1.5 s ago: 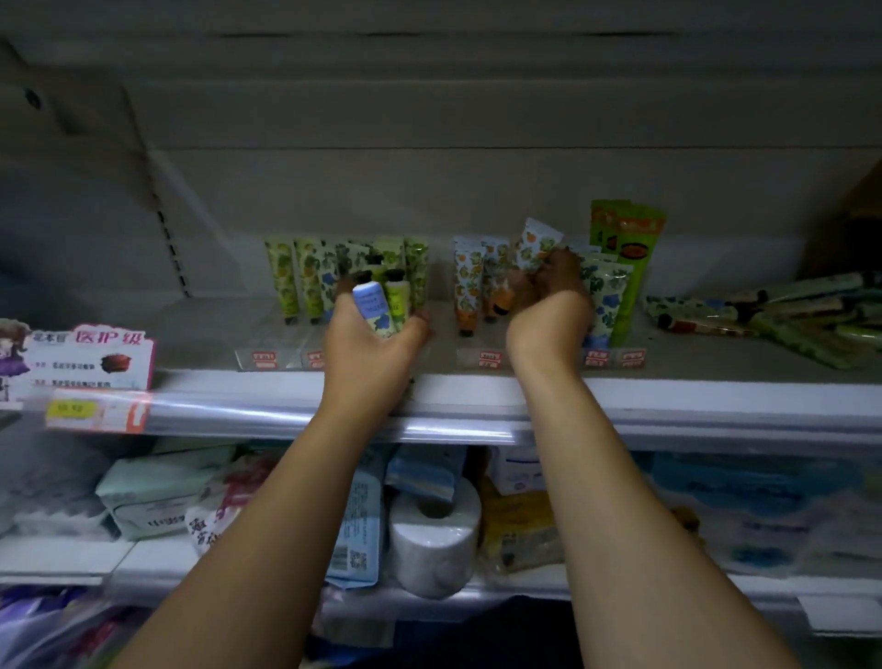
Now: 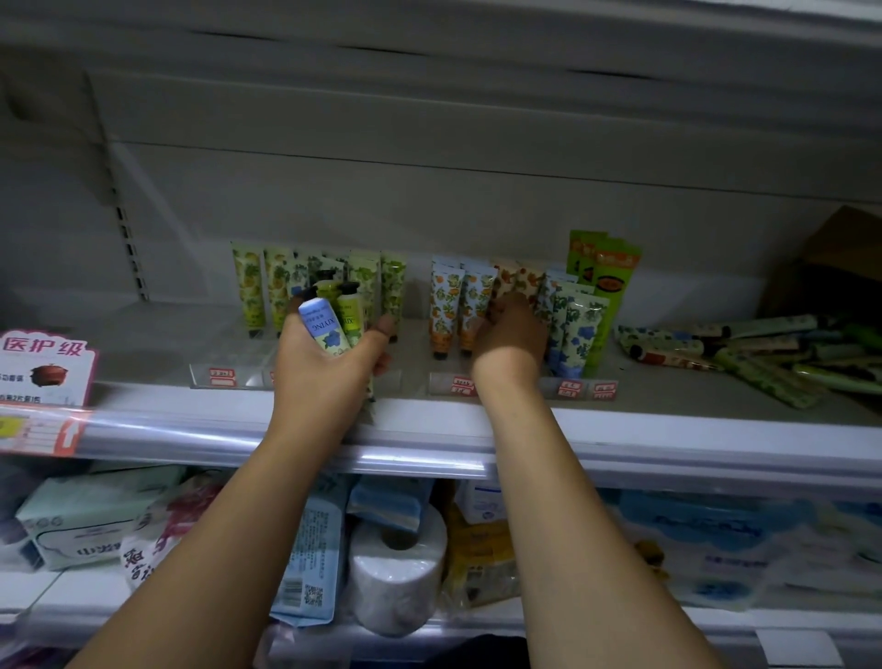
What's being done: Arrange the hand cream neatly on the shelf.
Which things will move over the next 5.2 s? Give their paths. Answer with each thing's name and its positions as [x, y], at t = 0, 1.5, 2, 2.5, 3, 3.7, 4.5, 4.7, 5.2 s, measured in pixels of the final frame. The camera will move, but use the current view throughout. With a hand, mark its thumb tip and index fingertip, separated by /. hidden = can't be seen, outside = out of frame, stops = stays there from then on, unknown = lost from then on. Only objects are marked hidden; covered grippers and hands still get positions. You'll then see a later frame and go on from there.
green patterned hand cream tube: [350, 313] [390, 312] [413, 318] [430, 299] [420, 293] [399, 289] [394, 300] [395, 303] [389, 296]
yellow-green hand cream tube: [328, 294] [301, 301] [313, 300] [314, 304] [316, 301] [272, 303] [279, 303] [279, 302] [286, 297]
blue floral hand cream tube: [327, 332] [289, 333] [300, 333] [300, 334] [304, 331] [276, 334] stops
left hand: [385, 322]/[352, 323] [345, 297]/[329, 307] [359, 298]/[340, 305] [361, 307]/[349, 300] [359, 310]/[340, 310] [304, 275]/[278, 302] [312, 282]/[292, 304] [315, 284]/[299, 311] [310, 282]/[307, 325]
right hand: [495, 317]/[501, 313] [427, 334]/[426, 308] [432, 317]/[467, 306] [414, 313]/[434, 314] [408, 296]/[422, 309] [399, 307]/[404, 316] [398, 315]/[401, 314] [399, 318]/[401, 314] [416, 303]/[404, 296]

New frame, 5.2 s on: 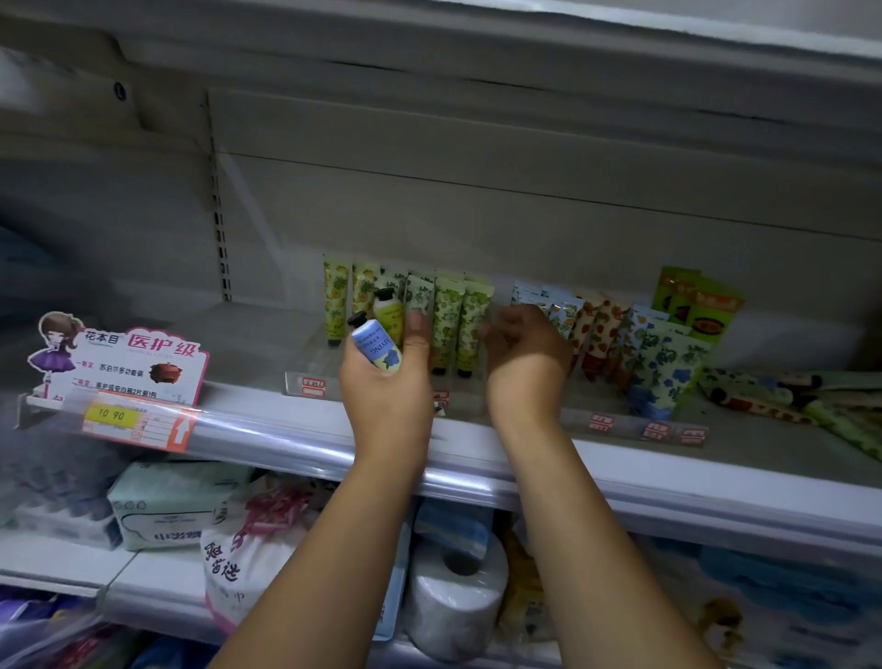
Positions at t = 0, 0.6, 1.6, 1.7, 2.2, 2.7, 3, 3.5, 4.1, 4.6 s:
yellow-green hand cream tube: [389, 317] [432, 358] [508, 344] [504, 347] [438, 322] [357, 281] [324, 282] [317, 309] [325, 310] [329, 308]
blue floral hand cream tube: [379, 348] [392, 353] [418, 342] [416, 336] [227, 329] [221, 339] [210, 339] [202, 343] stops
left hand: [415, 305]/[403, 345] [436, 308]/[421, 349] [451, 305]/[436, 340] [452, 299]/[433, 338] [242, 284]/[259, 326] [234, 296]/[239, 339] [220, 293]/[230, 335] [206, 299]/[225, 338] [207, 302]/[220, 337] [198, 299]/[243, 338]
right hand: [500, 328]/[489, 321] [471, 376]/[479, 368] [484, 342]/[499, 334] [473, 340]/[487, 347] [413, 325]/[431, 320] [337, 283]/[372, 289] [303, 279]/[334, 243] [311, 288]/[323, 279] [328, 269]/[331, 267] [342, 252]/[355, 250]

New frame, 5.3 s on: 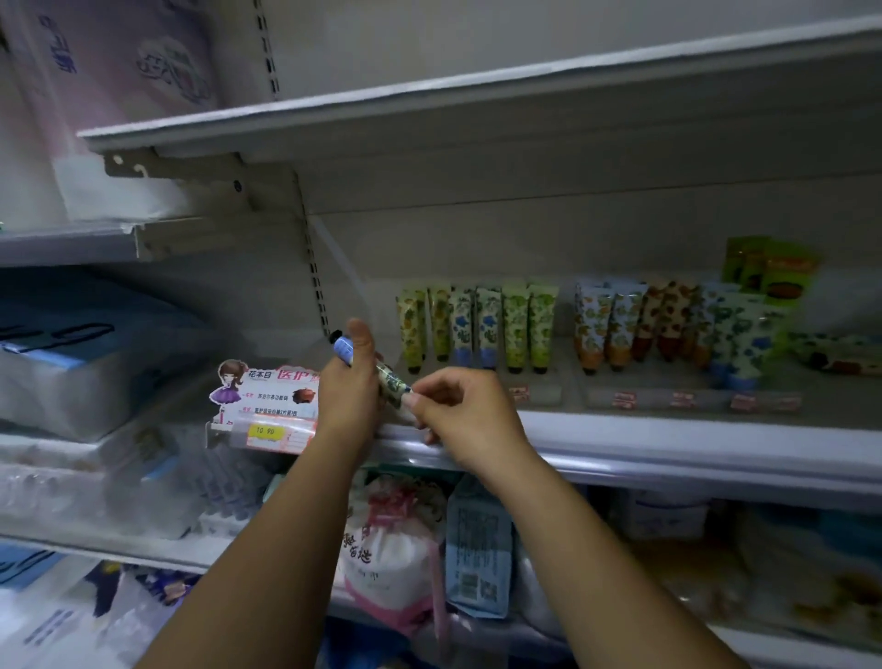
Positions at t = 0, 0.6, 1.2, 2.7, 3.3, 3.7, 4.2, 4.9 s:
blue floral hand cream tube: [379, 374] [441, 355] [487, 319] [464, 334] [451, 333] stops
left hand: [355, 312]/[379, 365] [405, 338]/[422, 388] [384, 341]/[406, 368] [385, 339]/[403, 364] [583, 322]/[580, 371] outside outside [851, 348]/[878, 380]
right hand: [410, 397]/[411, 396] [470, 334]/[480, 335] [480, 329]/[500, 319] [476, 334]/[481, 332] [772, 328]/[755, 320] outside [879, 340]/outside outside/[879, 352]

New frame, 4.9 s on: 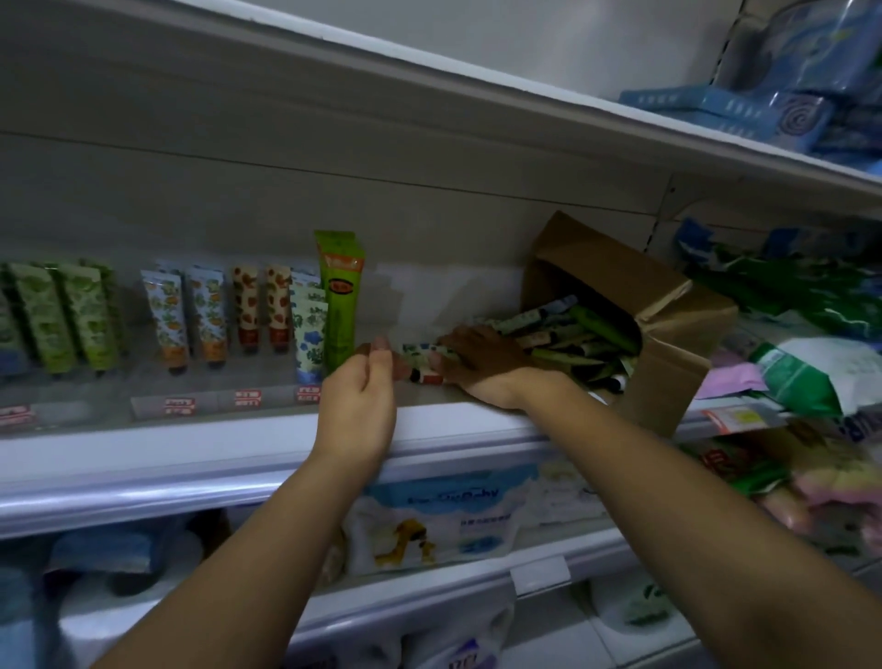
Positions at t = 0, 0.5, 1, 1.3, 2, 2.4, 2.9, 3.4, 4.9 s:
green patterned hand cream tube: hidden hidden [554, 403] [546, 392] [557, 367] [566, 364] [567, 344] [158, 345] outside
beige and red hand cream tube: [433, 377] [487, 413] [497, 410] [486, 409] [484, 412] [491, 393] [427, 357] [182, 481] outside
lime green hand cream tube: hidden [468, 398] [472, 398] [478, 393] [491, 382] [486, 364] [389, 337] [124, 450] outside
blue floral hand cream tube: [423, 355] hidden hidden hidden hidden hidden hidden hidden outside
left hand: [377, 340]/[400, 366] [485, 418]/[455, 372] [494, 412]/[453, 379] [502, 401]/[460, 384] [500, 407]/[460, 371] [500, 389]/[461, 379] [428, 345]/[433, 358] [190, 447]/[218, 457] outside
right hand: [432, 357]/[440, 337] [524, 358]/[523, 370] [556, 344]/[548, 356] [528, 375]/[541, 378] [551, 355]/[551, 357] [561, 355]/[559, 359] [531, 341]/[549, 348] [150, 342]/[175, 358] outside

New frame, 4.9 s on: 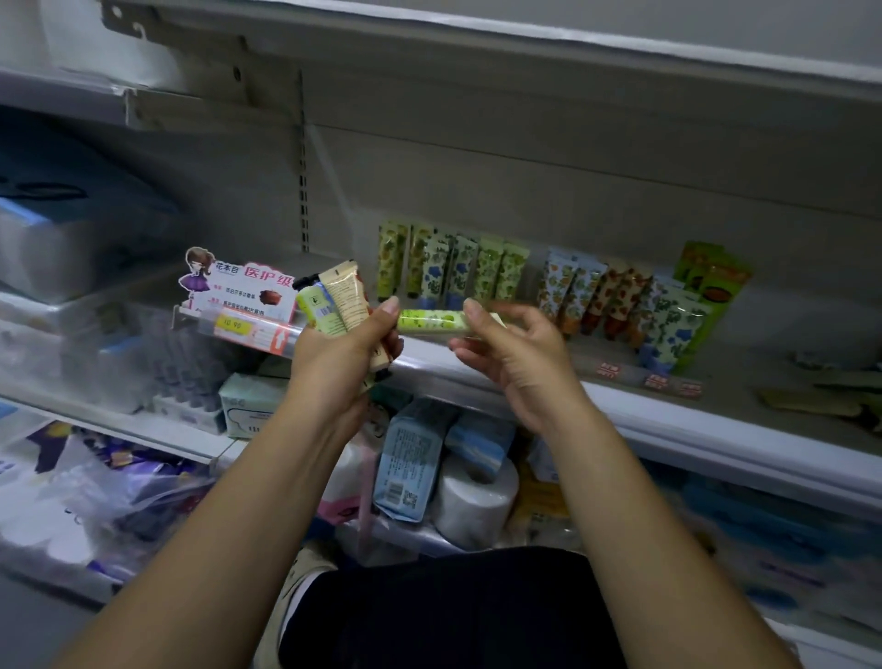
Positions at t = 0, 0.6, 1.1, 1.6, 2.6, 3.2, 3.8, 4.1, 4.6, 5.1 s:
green patterned hand cream tube: [444, 321] [531, 260] [499, 274] [482, 287] [485, 266] stops
beige and red hand cream tube: [353, 309] [382, 280] [402, 262] [407, 267] [418, 284] [429, 284] [427, 275] [454, 284] [497, 286] [559, 319]
lime green hand cream tube: [325, 314] [358, 287] [385, 279] [390, 281] [380, 284] [392, 281] [393, 288] [395, 288] [407, 285] [439, 293]
blue floral hand cream tube: [309, 287] [347, 264] [368, 253] [371, 253] [378, 258] [393, 255] [393, 264] [413, 268] [428, 268] [460, 277]
left hand: [398, 304]/[380, 310] [421, 265]/[398, 281] [432, 251]/[400, 260] [436, 254]/[401, 260] [406, 257]/[402, 260] [419, 258]/[421, 262] [445, 271]/[419, 269] [441, 275]/[436, 280] [456, 273]/[447, 280] [477, 293]/[469, 295]
right hand: [464, 308]/[477, 308] [513, 272]/[521, 272] [493, 299]/[502, 297] [473, 308]/[488, 301] [496, 270]/[495, 273] [444, 312]/[444, 305] [448, 308]/[449, 303] [457, 314]/[475, 298] [496, 304]/[492, 297] [559, 302]/[562, 303]

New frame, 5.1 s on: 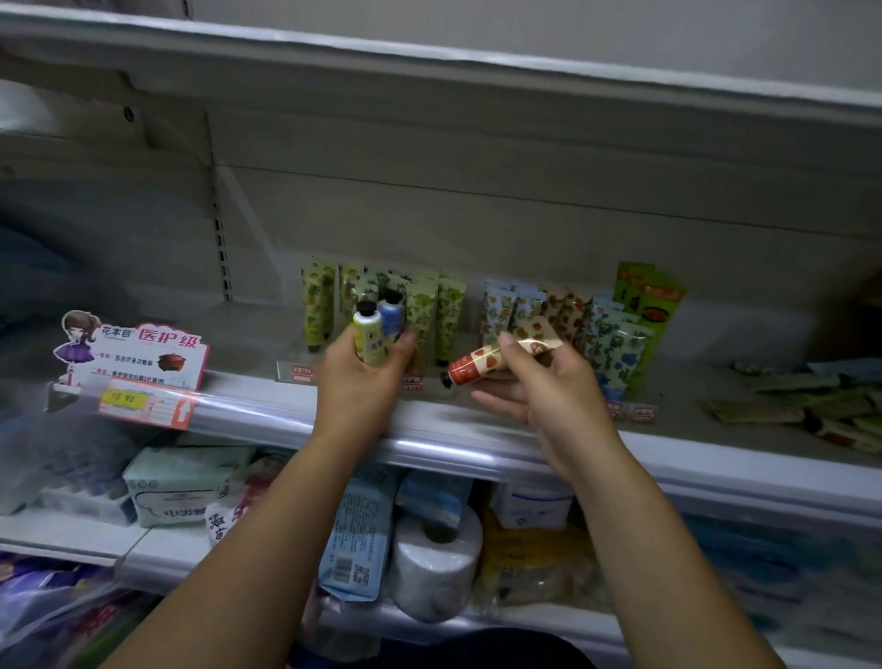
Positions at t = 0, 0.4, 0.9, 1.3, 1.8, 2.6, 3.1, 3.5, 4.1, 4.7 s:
beige and red hand cream tube: [502, 355] [557, 337] [572, 313] [562, 319] [555, 320] [566, 328] hidden hidden hidden hidden
lime green hand cream tube: [369, 338] [407, 354] [415, 354] [416, 355] [417, 355] [416, 355] [392, 348] [405, 355] [359, 337] [378, 339]
blue floral hand cream tube: [391, 319] [429, 337] [438, 337] [438, 336] [438, 335] [438, 335] [421, 330] [438, 341] [456, 336] [463, 330]
left hand: [412, 334]/[403, 337] [441, 354]/[433, 359] [443, 355]/[432, 347] [444, 354]/[429, 355] [446, 354]/[431, 352] [445, 354]/[435, 345] [436, 344]/[421, 345] [449, 358]/[427, 358] [397, 326]/[399, 335] [418, 343]/[420, 357]
right hand: [500, 338]/[504, 337] [564, 327]/[577, 322] [587, 260]/[592, 271] [572, 267]/[579, 283] [557, 275]/[564, 281] [556, 283]/[562, 286] [476, 289]/[476, 292] [450, 319]/[451, 321] [501, 302]/[501, 312] [506, 303]/[507, 320]

